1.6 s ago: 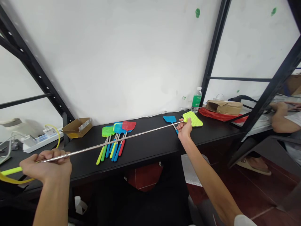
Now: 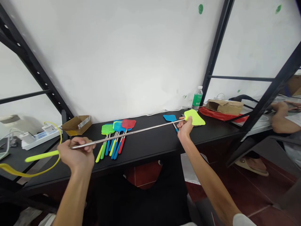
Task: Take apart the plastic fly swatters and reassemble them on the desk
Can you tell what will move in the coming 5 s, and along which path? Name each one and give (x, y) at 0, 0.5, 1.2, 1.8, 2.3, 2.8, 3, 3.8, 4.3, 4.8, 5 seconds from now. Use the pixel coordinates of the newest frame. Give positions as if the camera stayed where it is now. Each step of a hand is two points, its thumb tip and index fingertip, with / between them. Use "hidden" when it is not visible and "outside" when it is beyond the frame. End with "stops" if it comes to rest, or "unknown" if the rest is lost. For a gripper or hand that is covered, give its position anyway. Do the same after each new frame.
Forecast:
yellow-green telescopic fly swatter: (120, 136) (135, 131) (142, 131) (124, 133) (117, 138) (123, 138) (125, 138) (140, 137) (150, 127) (164, 120) (171, 121)
left hand: (72, 141)/(79, 146) (80, 136)/(91, 141) (99, 136)/(105, 148) (71, 140)/(76, 149) (63, 142)/(69, 150) (88, 137)/(93, 148) (89, 137)/(94, 149) (116, 136)/(120, 147) (135, 138)/(136, 136) (135, 144)/(134, 138) (131, 146)/(131, 141)
right hand: (192, 116)/(183, 120) (201, 113)/(190, 117) (189, 114)/(178, 118) (187, 120)/(182, 120) (177, 129)/(174, 127) (165, 132)/(160, 128) (166, 131)/(161, 128) (164, 132)/(158, 130) (169, 114)/(163, 117) (159, 127)/(160, 126) (171, 126)/(170, 127)

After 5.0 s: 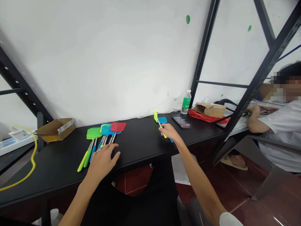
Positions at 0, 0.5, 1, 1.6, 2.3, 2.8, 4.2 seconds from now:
yellow-green telescopic fly swatter: (160, 124) (162, 125) (160, 128) (155, 126) (152, 128) (155, 125) (156, 129)
red telescopic fly swatter: (114, 136) (114, 136) (114, 136) (118, 138) (118, 138) (119, 138) (141, 132)
left hand: (118, 152)/(118, 146) (119, 153)/(118, 148) (118, 152)/(117, 148) (118, 153)/(117, 150) (117, 154)/(117, 151) (118, 154)/(118, 150) (123, 150)/(129, 139)
right hand: (160, 129)/(159, 131) (161, 131)/(162, 127) (158, 132)/(162, 128) (160, 133)/(158, 130) (161, 134)/(158, 132) (160, 131)/(161, 133) (151, 124)/(145, 127)

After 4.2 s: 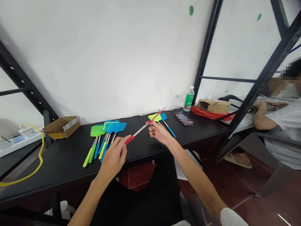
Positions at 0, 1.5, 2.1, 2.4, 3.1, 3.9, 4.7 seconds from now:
red telescopic fly swatter: (142, 128) (142, 138) (142, 132) (142, 133) (144, 133) (133, 129) (131, 130)
left hand: (125, 146)/(131, 136) (135, 147)/(137, 156) (126, 150)/(125, 154) (122, 148)/(120, 146) (118, 150)/(115, 158) (97, 145)/(94, 144) (85, 147)/(86, 145)
right hand: (153, 121)/(147, 124) (148, 123)/(147, 126) (157, 117)/(154, 120) (149, 122)/(142, 129) (169, 110)/(166, 119) (179, 107)/(173, 115) (180, 109)/(177, 116)

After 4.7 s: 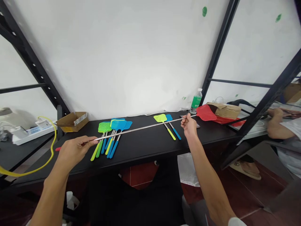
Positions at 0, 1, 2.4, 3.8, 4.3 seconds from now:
red telescopic fly swatter: (139, 129) (137, 130) (107, 131) (106, 138) (109, 134)
left hand: (96, 141)/(96, 140) (91, 129)/(92, 138) (64, 131)/(70, 137) (43, 142)/(50, 146) (82, 133)/(86, 144)
right hand: (189, 111)/(185, 118) (179, 115)/(178, 117) (197, 111)/(192, 116) (194, 123)/(193, 123) (176, 121)/(175, 121)

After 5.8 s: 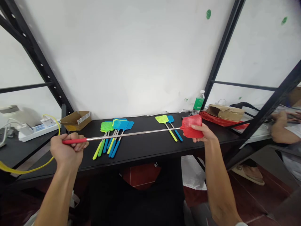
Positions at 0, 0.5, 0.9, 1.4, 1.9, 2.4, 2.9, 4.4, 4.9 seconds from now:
red telescopic fly swatter: (133, 134) (131, 134) (134, 136) (131, 137) (136, 134) (145, 128) (160, 125) stops
blue telescopic fly swatter: (116, 136) (116, 136) (116, 136) (116, 136) (116, 136) (116, 136) (116, 136) (116, 135) (129, 131)
left hand: (70, 135)/(71, 145) (90, 132)/(91, 144) (110, 133)/(110, 147) (111, 135)/(111, 149) (120, 136)/(122, 147) (145, 147)/(145, 155) (128, 144)/(128, 142) (122, 147)/(125, 141) (123, 141)/(128, 136)
right hand: (190, 126)/(187, 128) (174, 128)/(170, 131) (163, 132)/(158, 135) (158, 132)/(153, 134) (165, 125)/(164, 124) (143, 140)/(143, 141) (161, 130)/(161, 127) (161, 135)/(161, 130) (159, 134)/(159, 130)

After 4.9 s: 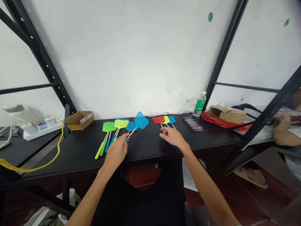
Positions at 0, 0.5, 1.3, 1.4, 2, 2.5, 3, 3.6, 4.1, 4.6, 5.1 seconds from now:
blue telescopic fly swatter: (133, 131) (149, 132) (151, 136) (151, 136) (155, 133) (159, 132) (156, 131) (158, 132) (154, 133) (155, 133) (157, 129)
left hand: (126, 141)/(131, 136) (139, 144)/(139, 139) (143, 145)/(143, 153) (144, 144)/(144, 154) (141, 147)/(140, 145) (139, 147)/(138, 149) (136, 145)/(133, 144) (132, 146)/(127, 155) (121, 147)/(116, 156) (116, 148)/(112, 156) (122, 143)/(122, 140)
right hand: (161, 135)/(161, 131) (163, 123)/(162, 124) (154, 129)/(150, 134) (154, 129)/(151, 134) (164, 121)/(161, 126) (175, 116)/(173, 121) (165, 121)/(159, 127) (180, 113)/(176, 121) (184, 115)/(180, 121) (190, 114)/(186, 121) (188, 113)/(182, 118)

